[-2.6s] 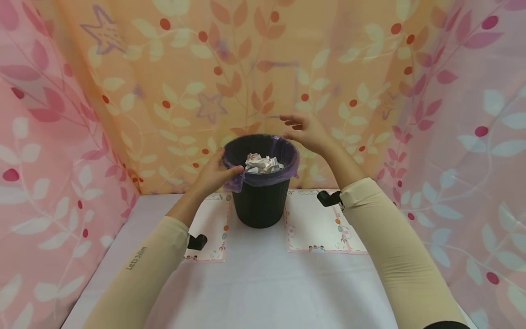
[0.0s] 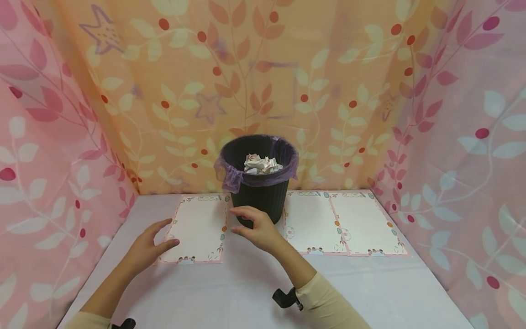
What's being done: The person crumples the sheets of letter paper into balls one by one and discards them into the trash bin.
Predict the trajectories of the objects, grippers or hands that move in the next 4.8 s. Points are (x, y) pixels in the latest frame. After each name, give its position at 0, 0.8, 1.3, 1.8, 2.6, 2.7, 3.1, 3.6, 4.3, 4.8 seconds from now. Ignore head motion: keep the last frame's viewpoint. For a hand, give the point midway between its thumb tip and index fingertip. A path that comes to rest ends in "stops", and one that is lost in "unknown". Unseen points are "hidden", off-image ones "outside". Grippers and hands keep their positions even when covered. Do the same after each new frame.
white letter paper with pink cartoon border: (197, 228) (196, 228) (193, 234) (184, 246) (182, 254) (181, 254) (181, 251) (181, 251) (179, 249) (168, 243)
left hand: (172, 231) (172, 246) (166, 256) (156, 271) (150, 279) (150, 279) (151, 279) (150, 278) (149, 276) (136, 259)
right hand: (228, 222) (213, 228) (209, 227) (206, 228) (206, 227) (206, 228) (204, 228) (211, 218) (201, 229) (193, 222)

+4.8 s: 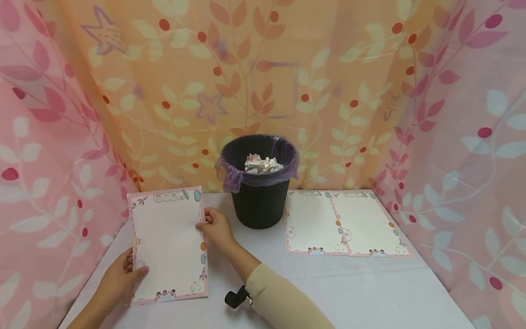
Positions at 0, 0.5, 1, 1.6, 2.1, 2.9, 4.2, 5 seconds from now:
white letter paper with pink cartoon border: (168, 243) (163, 232) (188, 218) (234, 210) (253, 209) (246, 211) (240, 200) (252, 205)
left hand: (137, 259) (132, 251) (154, 239) (190, 225) (208, 232) (225, 225) (217, 211) (212, 210)
right hand: (194, 222) (193, 211) (221, 203) (268, 200) (287, 202) (279, 211) (276, 211) (274, 230)

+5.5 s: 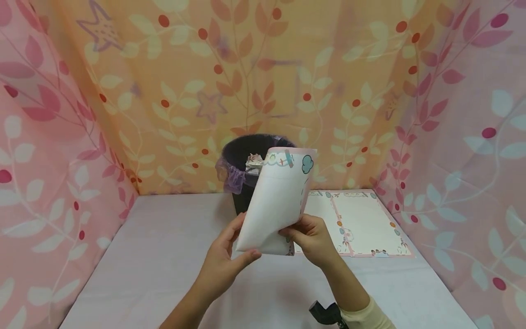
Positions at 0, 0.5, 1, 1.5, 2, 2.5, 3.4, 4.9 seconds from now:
white letter paper with pink cartoon border: (273, 203) (259, 205) (265, 222) (269, 226) (276, 225) (263, 237) (253, 251) (256, 235)
left hand: (254, 233) (239, 227) (260, 253) (241, 223) (257, 242) (254, 240) (245, 239) (252, 241)
right hand: (278, 227) (276, 219) (263, 233) (281, 222) (281, 217) (261, 233) (257, 241) (268, 231)

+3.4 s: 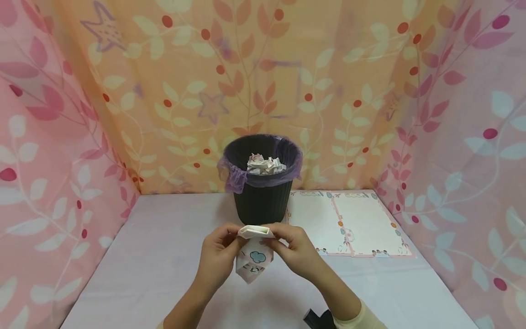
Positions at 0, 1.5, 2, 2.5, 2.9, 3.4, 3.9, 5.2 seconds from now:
white letter paper with pink cartoon border: (255, 250) (257, 234) (247, 229) (251, 238) (258, 236) (251, 233) (249, 236) (257, 233)
left hand: (247, 238) (253, 240) (242, 228) (246, 236) (256, 244) (245, 235) (246, 239) (257, 242)
right hand: (258, 240) (270, 231) (261, 234) (260, 241) (268, 238) (255, 243) (257, 247) (262, 242)

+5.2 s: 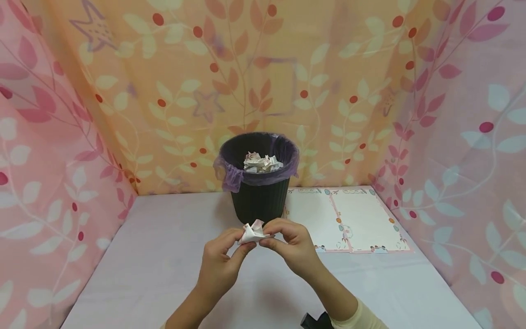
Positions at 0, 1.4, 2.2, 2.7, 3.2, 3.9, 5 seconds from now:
right hand: (259, 241) (259, 234) (261, 240) (262, 232) (257, 237) (260, 230) (256, 238)

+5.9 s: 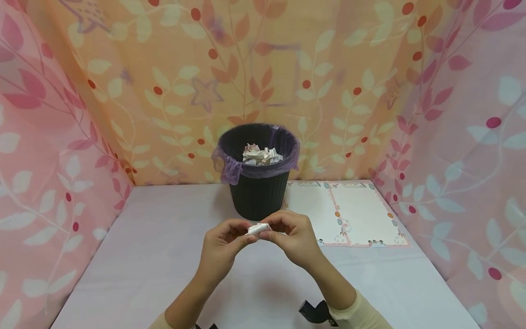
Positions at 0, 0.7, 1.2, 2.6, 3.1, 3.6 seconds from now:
white letter paper with pink cartoon border: (258, 229) (256, 232) (260, 224) (266, 218) (267, 217) (268, 213)
left hand: (253, 236) (251, 234) (249, 224) (225, 145) (229, 149) (228, 150)
right hand: (258, 233) (255, 235) (261, 226) (268, 221) (270, 219) (271, 216)

